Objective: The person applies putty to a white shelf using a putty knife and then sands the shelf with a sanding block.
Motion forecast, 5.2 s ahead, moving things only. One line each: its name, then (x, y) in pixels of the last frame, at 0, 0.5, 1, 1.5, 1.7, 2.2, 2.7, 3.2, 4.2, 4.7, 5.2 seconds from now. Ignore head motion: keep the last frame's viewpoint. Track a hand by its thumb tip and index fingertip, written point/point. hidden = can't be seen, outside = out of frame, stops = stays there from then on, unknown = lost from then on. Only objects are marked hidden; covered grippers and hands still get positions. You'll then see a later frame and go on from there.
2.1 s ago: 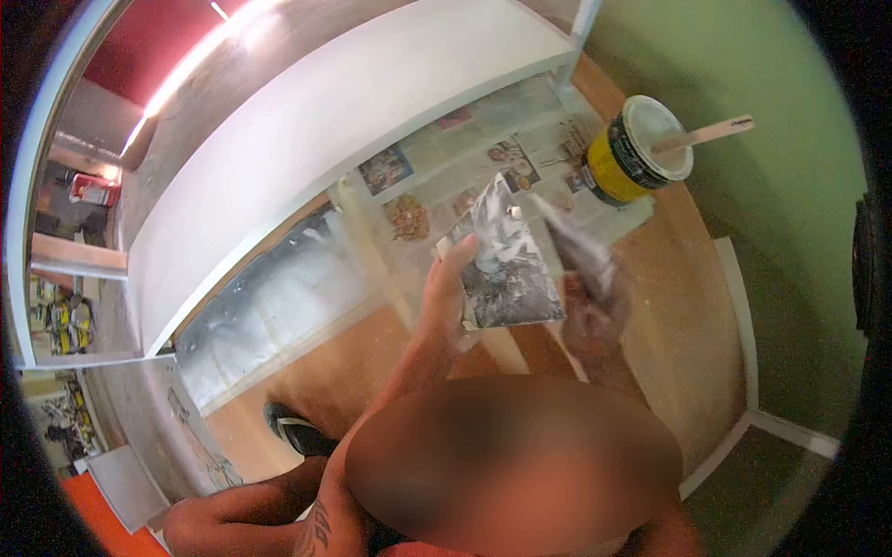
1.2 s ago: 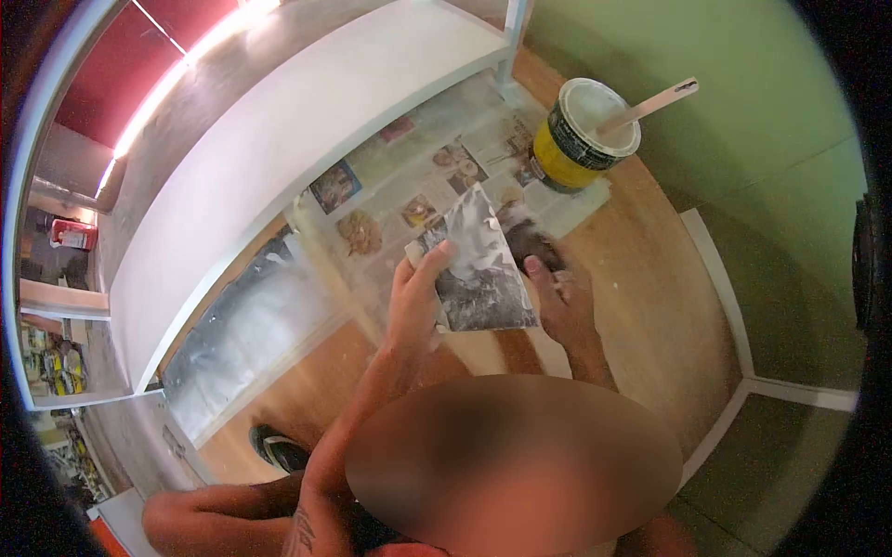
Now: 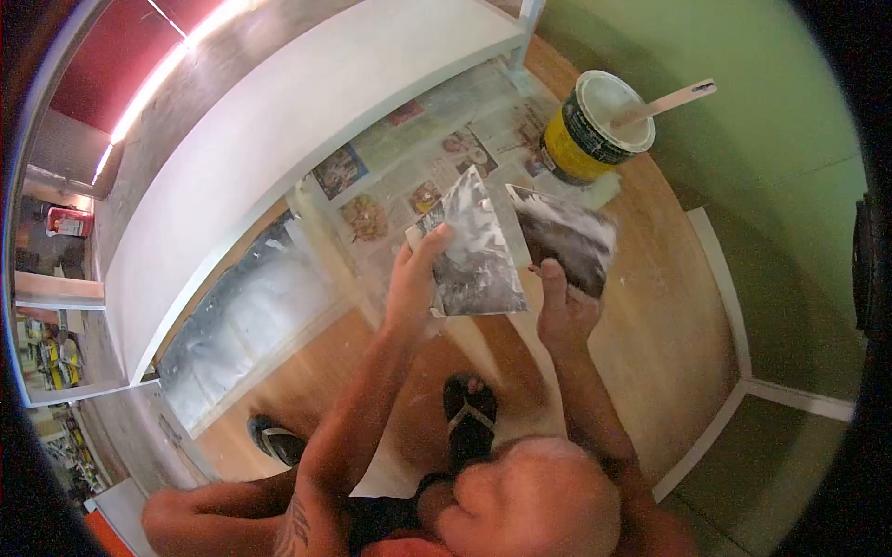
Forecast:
wide putty-smeared metal scraper: (472, 255) (465, 261) (468, 261) (484, 257) (486, 272) (470, 268) (475, 274) (489, 277) (433, 285) (408, 300) (408, 299)
dark metal putty scraper: (563, 240) (507, 242) (536, 231) (557, 254) (526, 227) (539, 214) (544, 202) (544, 216) (647, 102) (592, 114) (624, 107)
left hand: (443, 227)/(460, 232) (438, 233)/(454, 233) (441, 239)/(447, 238) (458, 230)/(473, 233) (463, 237)/(470, 239) (440, 239)/(449, 236) (448, 251)/(449, 238) (476, 237)/(472, 236) (408, 269)/(407, 274) (381, 286)/(382, 292) (382, 286)/(384, 286)
right hand: (534, 260)/(536, 247) (512, 255)/(515, 234) (517, 261)/(517, 241) (521, 247)/(521, 221) (528, 228)/(532, 209) (536, 240)/(535, 235) (549, 216)/(543, 213) (559, 223)/(549, 228) (660, 115)/(663, 108) (583, 98)/(585, 100) (635, 111)/(639, 106)

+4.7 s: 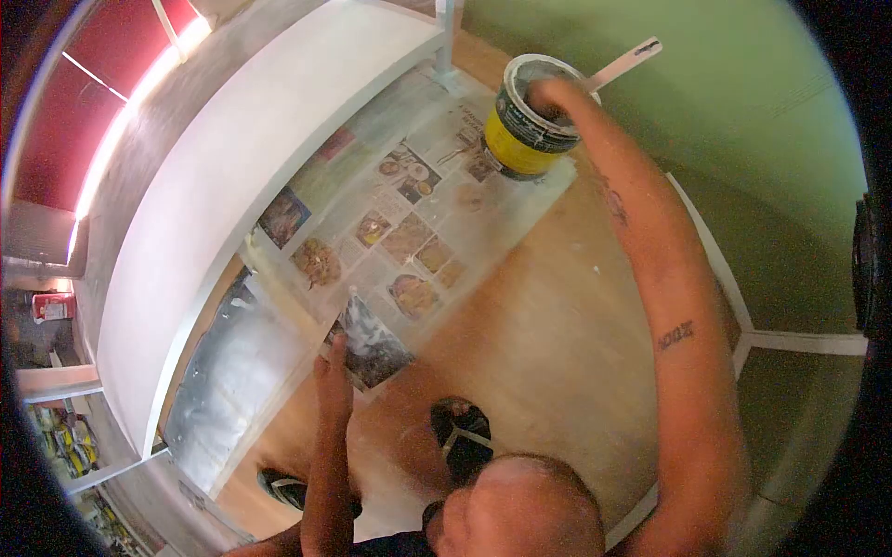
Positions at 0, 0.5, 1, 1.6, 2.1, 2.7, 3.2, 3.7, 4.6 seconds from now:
wide putty-smeared metal scraper: (368, 344) (370, 341) (373, 339) (422, 289) (416, 297) (383, 302) (329, 353) (344, 370) (331, 348)
dark metal putty scraper: (538, 97) (562, 85) (535, 74) (546, 63) (461, 246) (435, 322) (357, 414) (373, 329) (389, 333)
left hand: (336, 336)/(342, 339) (339, 335)/(345, 332) (347, 338)/(352, 331) (372, 265)/(404, 254) (364, 258)/(402, 241) (369, 329)/(351, 281) (292, 340)/(332, 323) (298, 351)/(321, 344) (284, 338)/(311, 324)
right hand: (525, 83)/(528, 85) (574, 88)/(579, 80) (552, 78)/(552, 70) (569, 85)/(568, 77) (479, 292)/(452, 268) (451, 291)/(436, 260) (370, 404)/(340, 400) (361, 336)/(341, 308) (358, 304)/(349, 308)

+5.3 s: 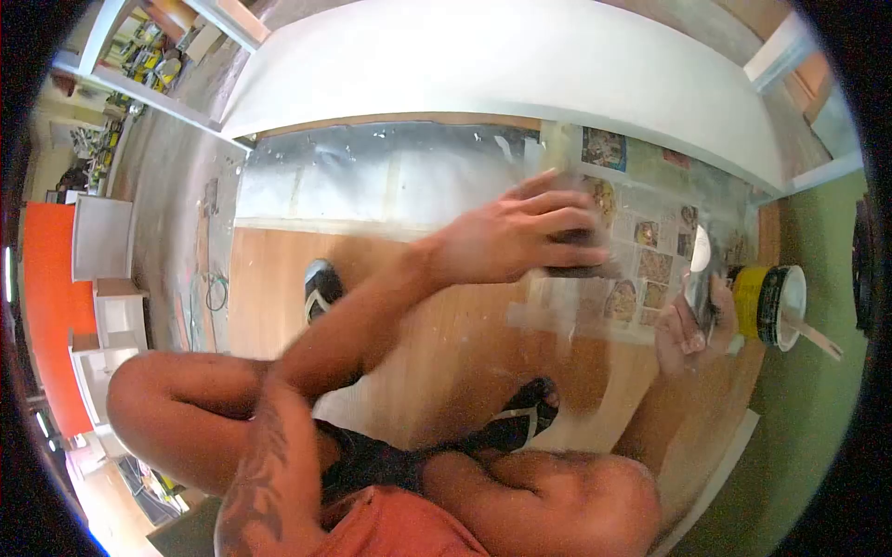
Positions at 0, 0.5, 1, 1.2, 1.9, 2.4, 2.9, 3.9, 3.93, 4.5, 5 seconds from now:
wide putty-smeared metal scraper: (578, 230) (302, 253) (342, 280) (337, 271) (337, 273) (335, 271) (338, 272) (379, 168) (373, 173) (368, 137) (347, 209)
dark metal putty scraper: (700, 285) (500, 192) (407, 124) (409, 118) (461, 120) (530, 117) (597, 118) (414, 164) (433, 158) (420, 133) (628, 146)
left hand: (540, 252)/(609, 253) (278, 253)/(303, 256) (320, 280)/(340, 276) (322, 274)/(344, 267) (321, 271)/(344, 264) (316, 269)/(341, 259) (317, 275)/(345, 263) (364, 131)/(396, 137) (361, 134)/(394, 139) (350, 145)/(371, 122) (327, 215)/(343, 201)
right hand: (709, 279)/(685, 258) (513, 178)/(502, 183) (406, 126)/(411, 125) (412, 114)/(417, 112) (465, 116)/(471, 113) (542, 111)/(537, 107) (608, 107)/(595, 103) (405, 181)/(398, 138) (427, 181)/(421, 135) (428, 138)/(427, 136) (604, 151)/(623, 154)

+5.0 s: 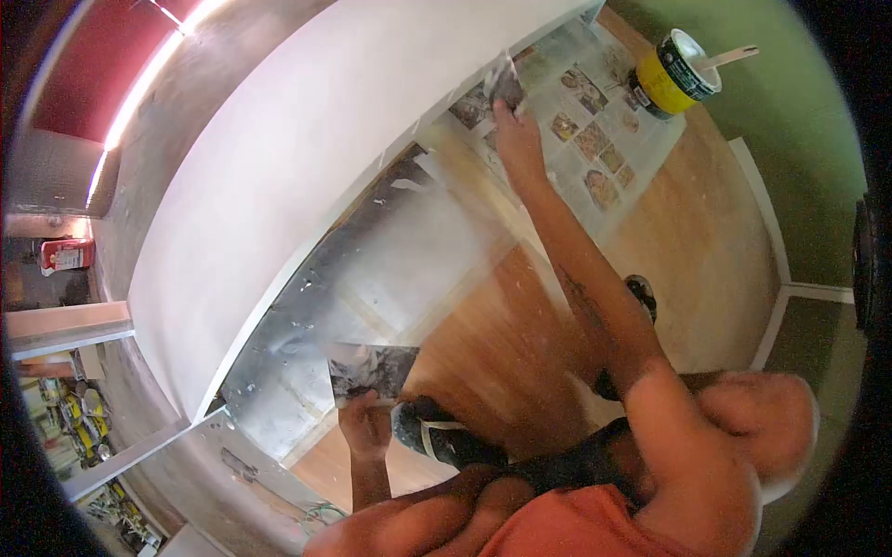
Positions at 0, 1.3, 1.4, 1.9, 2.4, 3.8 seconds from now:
wide putty-smeared metal scraper: (369, 372) (316, 417) (322, 400) (375, 386) (356, 393) (384, 382)
dark metal putty scraper: (505, 84) (277, 311) (276, 326) (408, 246) (443, 117) (450, 171)
left hand: (364, 395)/(358, 370) (302, 428)/(301, 408) (298, 402)/(302, 381) (326, 366)/(345, 333) (322, 390)/(330, 368) (337, 372)/(352, 338)
right hand: (494, 106)/(504, 94) (287, 332)/(278, 298) (298, 343)/(280, 318) (421, 241)/(414, 216) (433, 132)/(459, 102) (471, 171)/(454, 150)

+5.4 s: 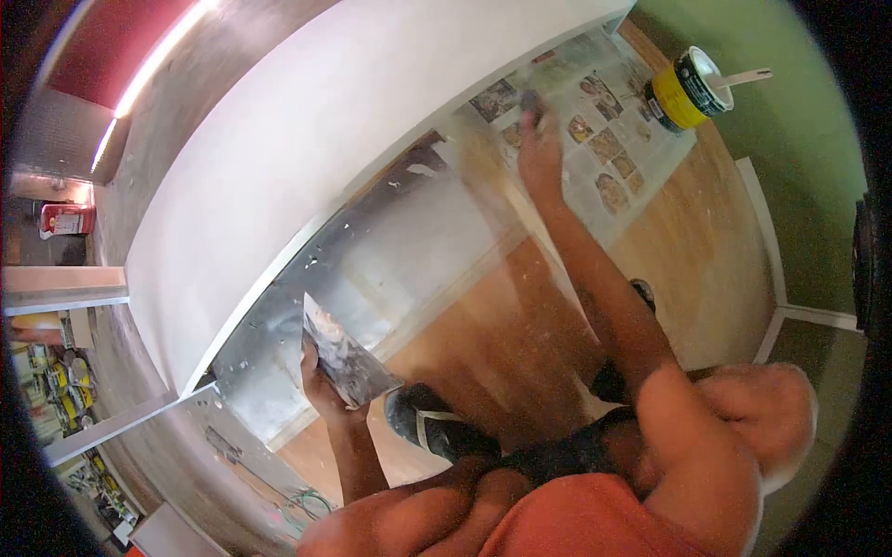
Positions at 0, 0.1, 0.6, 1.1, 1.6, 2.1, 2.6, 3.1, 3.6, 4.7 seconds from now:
wide putty-smeared metal scraper: (346, 358) (349, 364) (317, 403) (302, 412) (349, 381) (345, 384) (323, 398) (331, 396) (325, 398) (307, 409)
dark metal putty scraper: (532, 106) (550, 68) (372, 178) (273, 295) (352, 301) (356, 193) (287, 328) (397, 294) (553, 72) (278, 332)
left hand: (304, 343)/(318, 326) (313, 348)/(325, 333) (298, 401)/(299, 383) (282, 415)/(284, 398) (303, 374)/(318, 343) (312, 383)/(322, 360) (298, 396)/(304, 371) (300, 394)/(310, 366) (287, 395)/(291, 372) (284, 412)/(289, 396)
right hand: (514, 124)/(522, 100) (533, 85)/(548, 67) (361, 204)/(382, 163) (290, 322)/(275, 285) (368, 315)/(348, 294) (366, 227)/(340, 203) (308, 334)/(290, 321) (394, 286)/(406, 292) (544, 83)/(548, 83) (306, 345)/(282, 325)

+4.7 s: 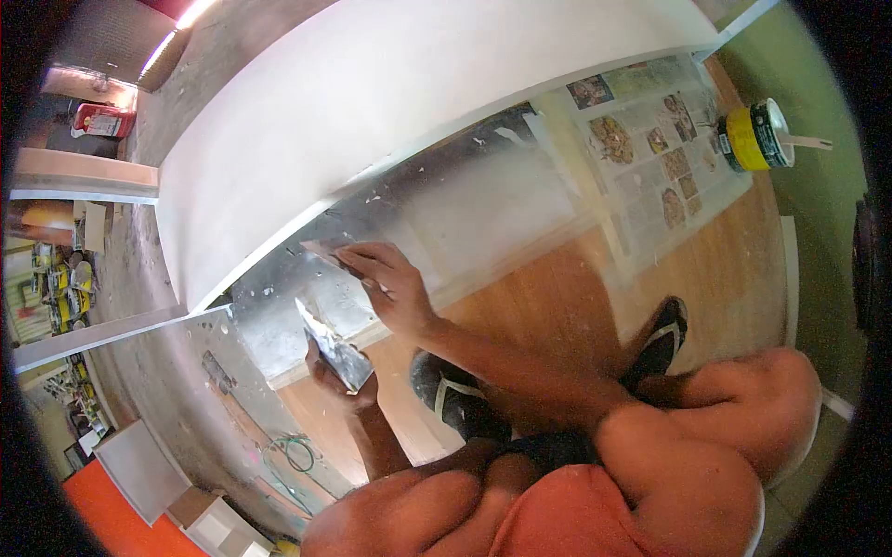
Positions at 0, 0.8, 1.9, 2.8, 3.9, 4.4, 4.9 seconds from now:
wide putty-smeared metal scraper: (336, 350) (358, 336) (350, 337) (333, 357) (469, 193) (580, 222) (683, 193)
dark metal putty scraper: (334, 258) (478, 140) (649, 85) (371, 205) (553, 208) (697, 85) (676, 99)
left hand: (310, 349)/(319, 332) (325, 328)/(335, 304) (312, 339)/(321, 307) (310, 364)/(310, 334) (434, 227)/(426, 200) (537, 200)/(538, 184) (702, 139)/(659, 109)
right hand: (361, 278)/(343, 251) (505, 127)/(502, 130) (634, 98)/(635, 101) (377, 234)/(379, 190) (572, 199)/(559, 190) (711, 115)/(691, 99) (675, 148)/(686, 119)

